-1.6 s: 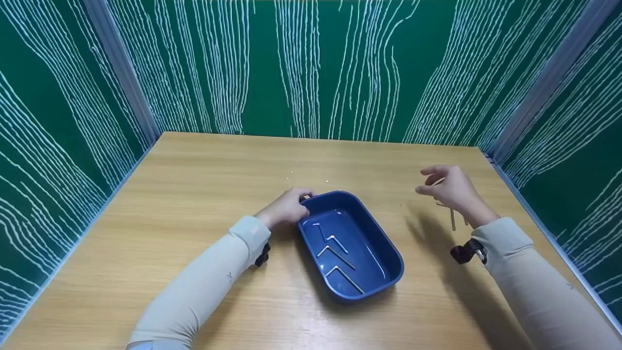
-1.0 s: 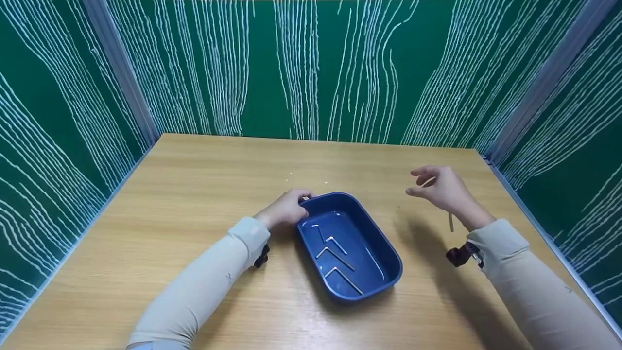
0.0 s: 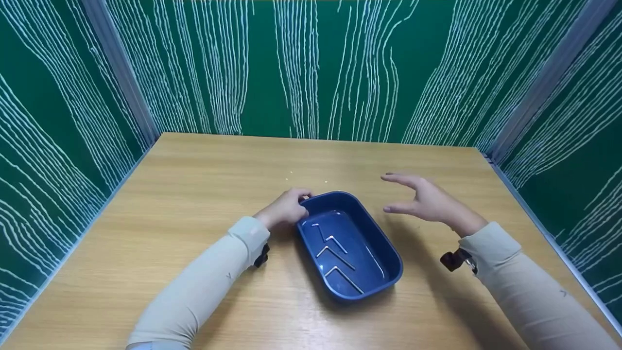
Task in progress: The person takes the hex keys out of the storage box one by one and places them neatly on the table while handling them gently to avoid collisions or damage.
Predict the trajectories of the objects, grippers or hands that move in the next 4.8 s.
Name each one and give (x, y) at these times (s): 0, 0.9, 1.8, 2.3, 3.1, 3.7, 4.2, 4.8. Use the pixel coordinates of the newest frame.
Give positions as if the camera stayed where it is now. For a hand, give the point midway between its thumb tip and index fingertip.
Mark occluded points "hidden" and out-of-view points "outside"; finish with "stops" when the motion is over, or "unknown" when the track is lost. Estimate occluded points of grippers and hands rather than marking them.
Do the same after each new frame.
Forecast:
large silver hex key: (344, 276) (344, 276) (344, 276) (344, 276) (343, 275) (339, 282) (339, 277) (339, 262)
right hand: (395, 190) (378, 204) (358, 236) (352, 256) (349, 270) (350, 274) (351, 270) (352, 259)

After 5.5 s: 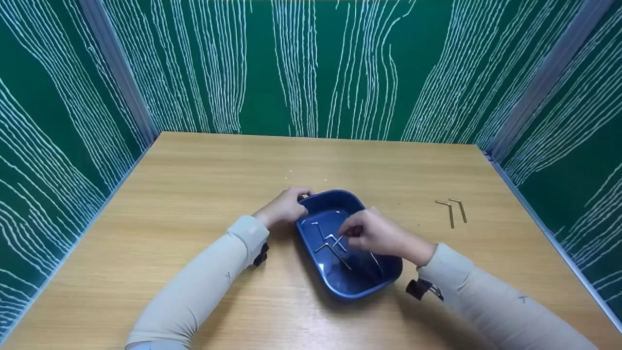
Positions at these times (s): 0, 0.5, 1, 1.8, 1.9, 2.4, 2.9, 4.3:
large silver hex key: (342, 237) (355, 220) (368, 210) (385, 199) (389, 198) (401, 193) (409, 192) (436, 202)
right hand: (356, 236) (366, 216) (374, 205) (392, 189) (395, 187) (406, 182) (417, 181) (444, 192)

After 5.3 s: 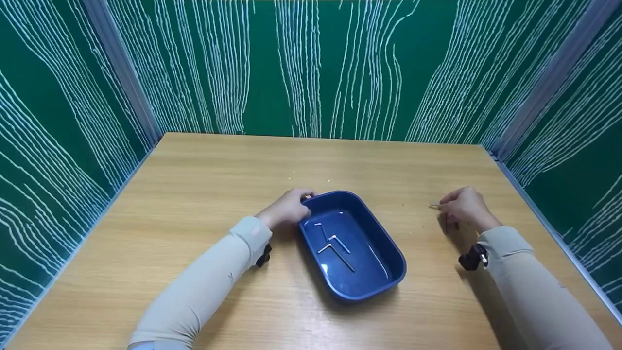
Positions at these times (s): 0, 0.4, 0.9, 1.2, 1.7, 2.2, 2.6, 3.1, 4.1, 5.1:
right hand: (452, 206) (452, 208) (450, 207) (453, 195) (448, 181) (434, 183) (427, 182) (416, 183) (394, 191) (366, 208)

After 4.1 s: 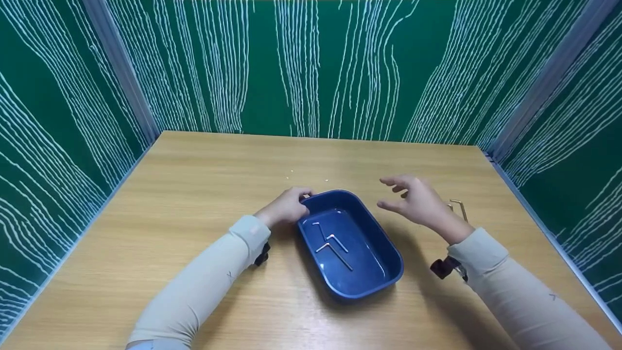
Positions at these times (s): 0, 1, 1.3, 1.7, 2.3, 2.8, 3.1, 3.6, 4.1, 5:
large silver hex key: (335, 252) (335, 252) (335, 252) (335, 252) (335, 252) (333, 250) (334, 251) (338, 253) (339, 242) (352, 213)
right hand: (392, 190) (365, 208) (357, 216) (350, 224) (345, 243) (345, 251) (352, 254) (356, 254) (356, 240) (368, 215)

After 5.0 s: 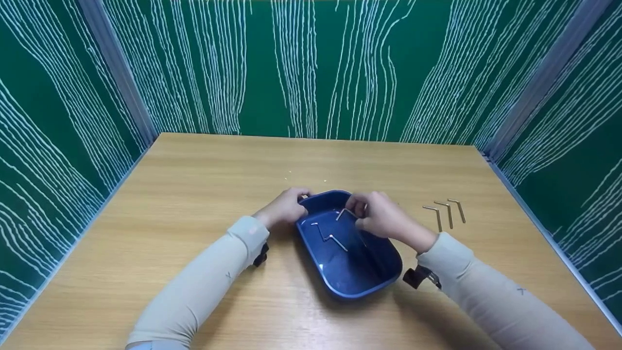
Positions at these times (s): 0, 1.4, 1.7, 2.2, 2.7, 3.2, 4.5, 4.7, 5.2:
large silver hex key: (350, 213) (387, 194) (397, 193) (407, 194) (418, 198) (427, 206) (428, 221) stops
right hand: (366, 215) (400, 195) (406, 191) (415, 191) (426, 195) (436, 203) (439, 198) (438, 188) (431, 176)

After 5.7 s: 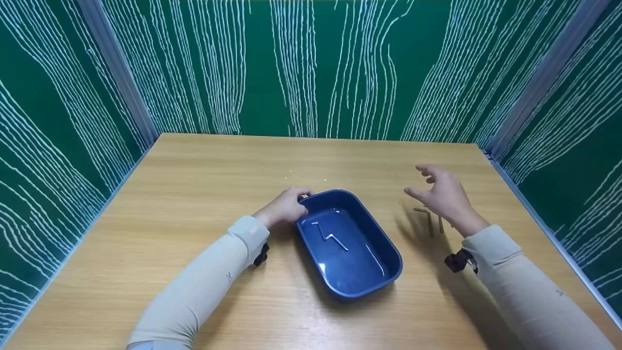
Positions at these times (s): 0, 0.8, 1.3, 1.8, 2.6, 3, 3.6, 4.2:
right hand: (423, 177) (400, 184) (391, 190) (378, 197) (354, 218) (350, 226) (346, 235) (342, 241)

